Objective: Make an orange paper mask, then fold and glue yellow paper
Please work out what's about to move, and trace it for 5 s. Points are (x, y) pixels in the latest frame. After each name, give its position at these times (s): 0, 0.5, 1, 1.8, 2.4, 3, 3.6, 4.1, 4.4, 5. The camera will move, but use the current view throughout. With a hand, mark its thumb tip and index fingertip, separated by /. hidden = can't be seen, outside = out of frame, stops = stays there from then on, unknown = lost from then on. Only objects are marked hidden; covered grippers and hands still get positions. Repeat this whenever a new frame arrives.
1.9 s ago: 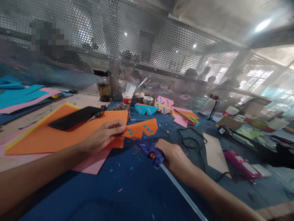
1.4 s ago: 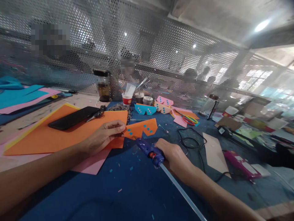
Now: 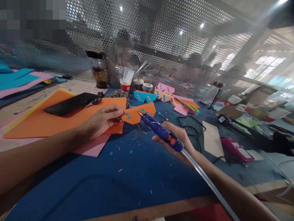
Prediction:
orange paper mask with blue dots: (139, 112) (138, 113) (139, 112) (142, 119) (139, 123) (142, 123) stops
blue hot glue gun: (161, 131) (170, 120) (176, 116) (156, 134) (163, 125) (168, 123) (165, 124) (166, 124) (165, 124) (163, 128)
small blue paper piece: (131, 152) (131, 152) (131, 152) (131, 152) (131, 152) hidden hidden hidden hidden (120, 133)
left hand: (124, 112)/(122, 114) (124, 112)/(122, 114) (123, 112)/(122, 114) (129, 118)/(127, 120) (131, 120)/(131, 118) (131, 148)/(131, 147) (131, 149)/(130, 150) (130, 153)/(131, 154) (131, 153)/(130, 156) (125, 127)/(120, 132)
right hand: (156, 137)/(156, 135) (160, 132)/(159, 130) (163, 126)/(161, 127) (151, 149)/(151, 143) (155, 138)/(154, 135) (158, 134)/(157, 133) (156, 136)/(156, 133) (156, 136)/(156, 133) (156, 136)/(155, 133) (155, 140)/(155, 136)

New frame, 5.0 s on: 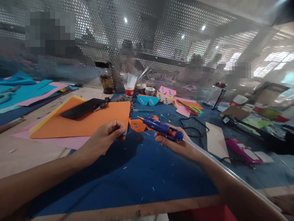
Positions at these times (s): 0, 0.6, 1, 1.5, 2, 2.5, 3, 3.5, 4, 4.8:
blue hot glue gun: (163, 128) (163, 128) (152, 139) (143, 158) (144, 164) (147, 164) stops
small blue paper piece: (124, 133) (128, 136) (120, 126) (118, 121) (119, 121) (121, 120) (145, 115) (147, 109) (151, 107) (145, 111)
left hand: (129, 128)/(124, 133) (131, 137)/(130, 132) (122, 125)/(119, 122) (119, 121)/(116, 118) (118, 121)/(117, 120) (122, 121)/(119, 120) (146, 118)/(145, 119) (151, 112)/(148, 112) (152, 113)/(150, 112) (147, 113)/(141, 113)
right hand: (156, 140)/(156, 136) (155, 140)/(156, 136) (153, 148)/(153, 142) (155, 163)/(144, 151) (158, 168)/(146, 159) (161, 131)/(158, 131) (144, 113)/(147, 115) (149, 110)/(148, 110) (153, 108)/(153, 105) (181, 99)/(181, 99)

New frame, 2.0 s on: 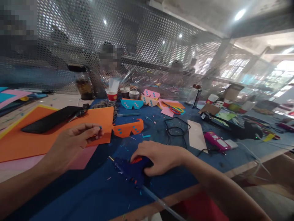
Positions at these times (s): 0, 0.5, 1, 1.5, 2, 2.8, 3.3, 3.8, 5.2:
red and yellow scissors: (174, 109) (174, 109) (174, 109) (174, 109) (174, 109) (173, 107) (172, 106) hidden (142, 107)
small blue paper piece: (100, 130) (101, 129) (125, 121) (128, 114) (132, 113) (126, 117) (125, 116) (122, 113) (132, 121)
left hand: (99, 129)/(98, 128) (102, 129)/(100, 129) (127, 123)/(127, 125) (132, 117)/(130, 117) (134, 118)/(132, 117) (129, 118)/(123, 118) (126, 120)/(122, 117) (123, 115)/(120, 113) (136, 122)/(132, 124)
right hand: (145, 172)/(132, 164) (145, 134)/(143, 134) (123, 119)/(127, 121) (130, 115)/(129, 115) (135, 112)/(135, 109) (164, 101)/(164, 101) (173, 110)/(175, 107) unknown

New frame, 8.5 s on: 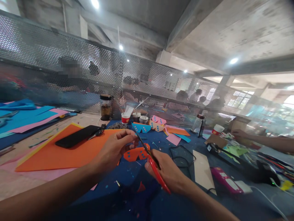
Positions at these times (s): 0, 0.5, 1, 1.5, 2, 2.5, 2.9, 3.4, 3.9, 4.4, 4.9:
red and yellow scissors: (149, 156) (149, 156) (153, 152) (159, 141) (160, 141) (154, 147) (151, 154) (151, 154) (151, 155) (151, 154) (155, 151)
small blue paper piece: (137, 136) (137, 137) (140, 140) (145, 149) (147, 151) (142, 144) (138, 138) (137, 137) (136, 137) (135, 138) (139, 140)
left hand: (140, 135)/(135, 139) (141, 136)/(134, 142) (143, 138)/(137, 143) (149, 150)/(145, 155) (149, 152)/(146, 155) (146, 144)/(141, 147) (144, 138)/(137, 143) (141, 139)/(136, 141) (140, 141)/(136, 144) (140, 140)/(135, 144) (143, 139)/(138, 144)
right hand: (146, 164)/(152, 166) (148, 163)/(154, 165) (147, 159)/(152, 163) (145, 151)/(149, 149) (146, 151)/(151, 150) (146, 157)/(151, 157) (144, 164)/(151, 164) (144, 163)/(153, 165) (145, 161)/(156, 163) (147, 158)/(156, 159) (146, 157)/(157, 161)

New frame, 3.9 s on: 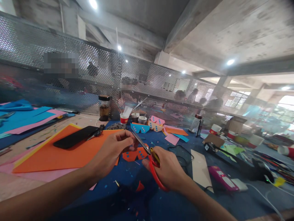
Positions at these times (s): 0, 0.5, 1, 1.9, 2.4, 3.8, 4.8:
blue hot glue gun: (136, 200) (136, 200) (136, 200) (136, 200) (136, 200) (136, 202) (146, 171)
red and yellow scissors: (150, 154) (150, 153) (153, 151) (153, 142) (162, 135) (171, 141) (171, 141)
small blue paper piece: (134, 137) (134, 137) (138, 140) (144, 152) (144, 151) (123, 152) (126, 159)
left hand: (138, 140)/(135, 144) (139, 140)/(134, 144) (142, 138)/(136, 144) (146, 151)/(146, 156) (146, 150)/(143, 156) (126, 152)/(122, 153) (129, 158)/(124, 164)
right hand: (144, 160)/(154, 162) (145, 158)/(154, 159) (145, 156)/(155, 160) (143, 150)/(148, 152) (155, 140)/(160, 142) (154, 201)/(138, 191) (146, 182)/(148, 179)

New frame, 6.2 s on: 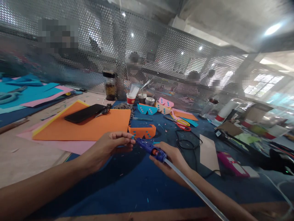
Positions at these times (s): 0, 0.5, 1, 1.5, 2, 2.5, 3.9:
orange paper mask with blue dots: (143, 131) (143, 131) (143, 131) (143, 131) (145, 132) (145, 125) (145, 125)
blue hot glue gun: (151, 149) (157, 144) (157, 145) (160, 142) (157, 143) stops
small blue paper piece: (133, 138) (134, 148) (135, 158) stops
left hand: (134, 139)/(133, 139) (137, 148)/(134, 148) (135, 154)/(132, 155) (128, 132)/(131, 125) (135, 136)/(135, 133) (134, 132)/(130, 133) (135, 132)/(132, 134)
right hand: (152, 159)/(151, 152) (155, 152)/(158, 154) (156, 154)/(161, 158) (157, 151)/(157, 153) (155, 150)/(160, 155) stops

